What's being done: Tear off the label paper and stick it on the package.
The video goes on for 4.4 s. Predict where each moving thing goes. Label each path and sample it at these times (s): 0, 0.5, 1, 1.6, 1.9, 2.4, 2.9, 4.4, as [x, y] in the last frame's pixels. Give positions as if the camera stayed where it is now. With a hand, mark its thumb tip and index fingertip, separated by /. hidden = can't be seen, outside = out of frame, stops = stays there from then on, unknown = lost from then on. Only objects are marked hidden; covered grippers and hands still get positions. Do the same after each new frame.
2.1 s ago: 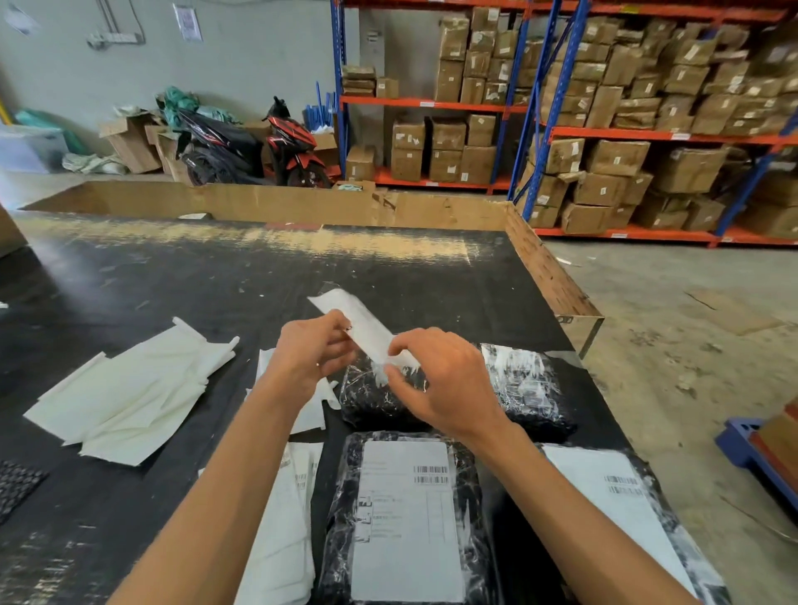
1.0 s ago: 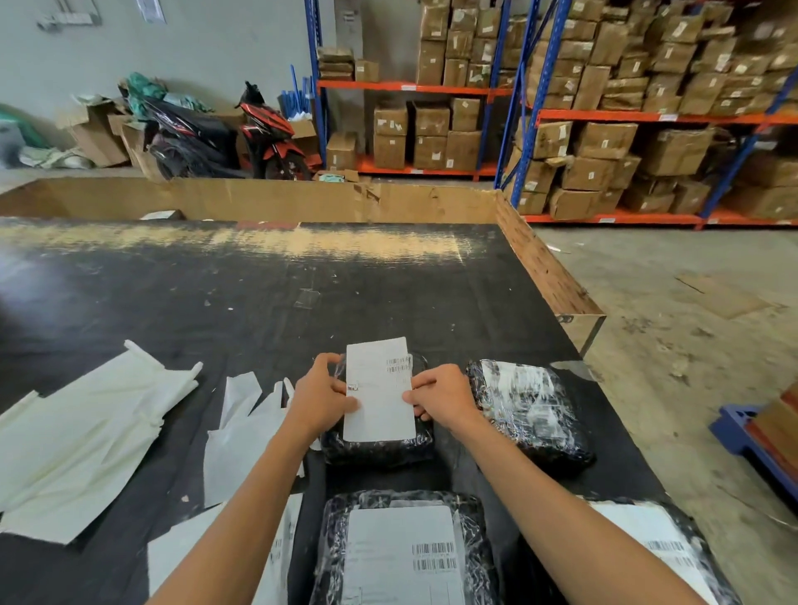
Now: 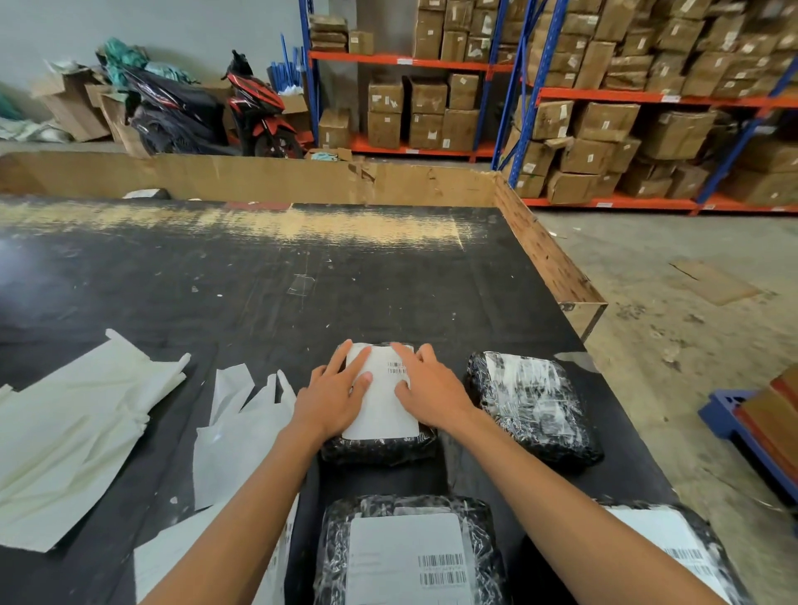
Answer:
white shipping label: [380, 392] [381, 391] [380, 393] [381, 394] [382, 391] [393, 370] outside outside
black plastic-wrapped package: [380, 409] [380, 409] [380, 409] [380, 409] [380, 406] [393, 373] [424, 596] outside
white shipping label: [206, 561] [206, 561] [206, 561] [206, 561] [206, 561] [206, 561] [206, 561] [225, 596]
left hand: [368, 371]/[367, 345] [386, 394]/[367, 350] [374, 396]/[365, 353] [373, 359]/[368, 354] [352, 376]/[351, 348] [359, 370]/[322, 338] [348, 571]/[343, 511] outside/[157, 595]
right hand: [403, 379]/[395, 348] [390, 386]/[404, 349] [393, 407]/[398, 353] [389, 357]/[412, 342] [402, 365]/[422, 342] [419, 354]/[454, 343] [461, 595]/[495, 586] outside/[265, 573]

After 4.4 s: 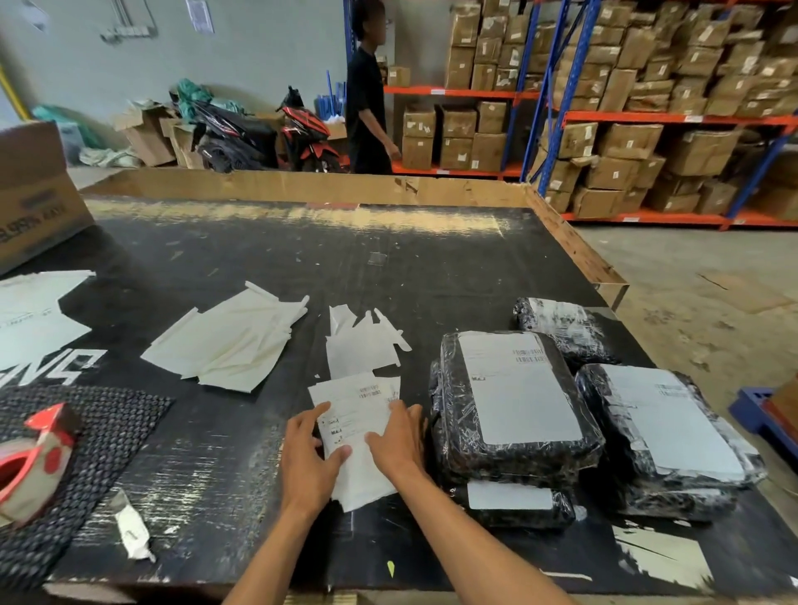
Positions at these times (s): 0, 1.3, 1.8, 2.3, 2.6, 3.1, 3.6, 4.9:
white shipping label: [358, 430] [363, 376] [383, 318] [385, 314] [380, 327] [388, 319] [378, 330] [375, 332]
left hand: [349, 451]/[329, 407] [330, 400]/[336, 395] [307, 387]/[324, 372] [317, 374]/[331, 368] [320, 365]/[329, 366] [320, 374]/[336, 375] [331, 360]/[344, 361] [327, 339]/[331, 346]
right hand: [371, 435]/[388, 410] [385, 374]/[375, 401] [368, 336]/[366, 324] [369, 329]/[369, 316] [368, 336]/[368, 320] [374, 333]/[378, 314] [370, 346]/[375, 327] [423, 322]/[415, 326]

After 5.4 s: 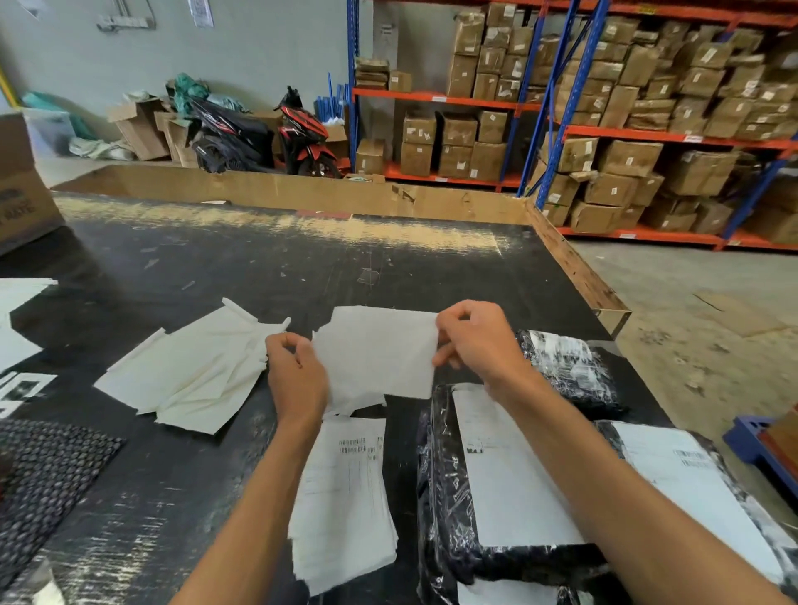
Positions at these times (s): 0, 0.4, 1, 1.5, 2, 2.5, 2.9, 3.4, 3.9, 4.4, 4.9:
white shipping label: [384, 352] [459, 308] [456, 328] [494, 316] [560, 295] [598, 336] [577, 352] [573, 361] stops
label backing paper: [327, 368] [317, 351] [331, 372] stops
left hand: [298, 343]/[305, 342] [290, 355]/[286, 348] [361, 366]/[342, 366] [469, 266]/[464, 300] [535, 293]/[543, 298] [574, 331]/[574, 333] [563, 349]/[551, 352] [561, 375]/[545, 356] [572, 387]/[564, 326] [569, 399]/[546, 327] [570, 398]/[558, 327]
right hand: [441, 323]/[436, 331] [518, 302]/[509, 308] [514, 311]/[506, 315] [531, 297]/[533, 301] [579, 360]/[575, 347] [613, 339]/[606, 337] [593, 349]/[590, 352] [586, 369]/[591, 366] [579, 372]/[597, 353] [580, 362]/[572, 334] [592, 400]/[577, 339]

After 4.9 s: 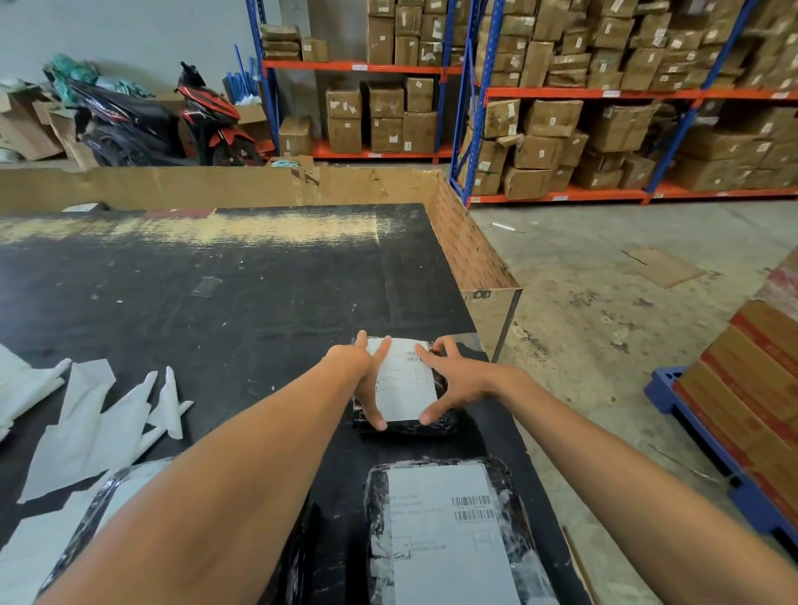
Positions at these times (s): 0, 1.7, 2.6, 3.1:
white shipping label: [403, 379] [409, 374] [460, 529] [464, 552]
black package with white label residue: [405, 393] [412, 387] [460, 529] [465, 551]
left hand: [386, 425]/[390, 334] [386, 360]/[357, 327] [394, 550]/[339, 469] [407, 600]/[354, 498]
right hand: [419, 420]/[419, 342] [428, 363]/[443, 371] [537, 496]/[513, 530] [535, 509]/[520, 545]

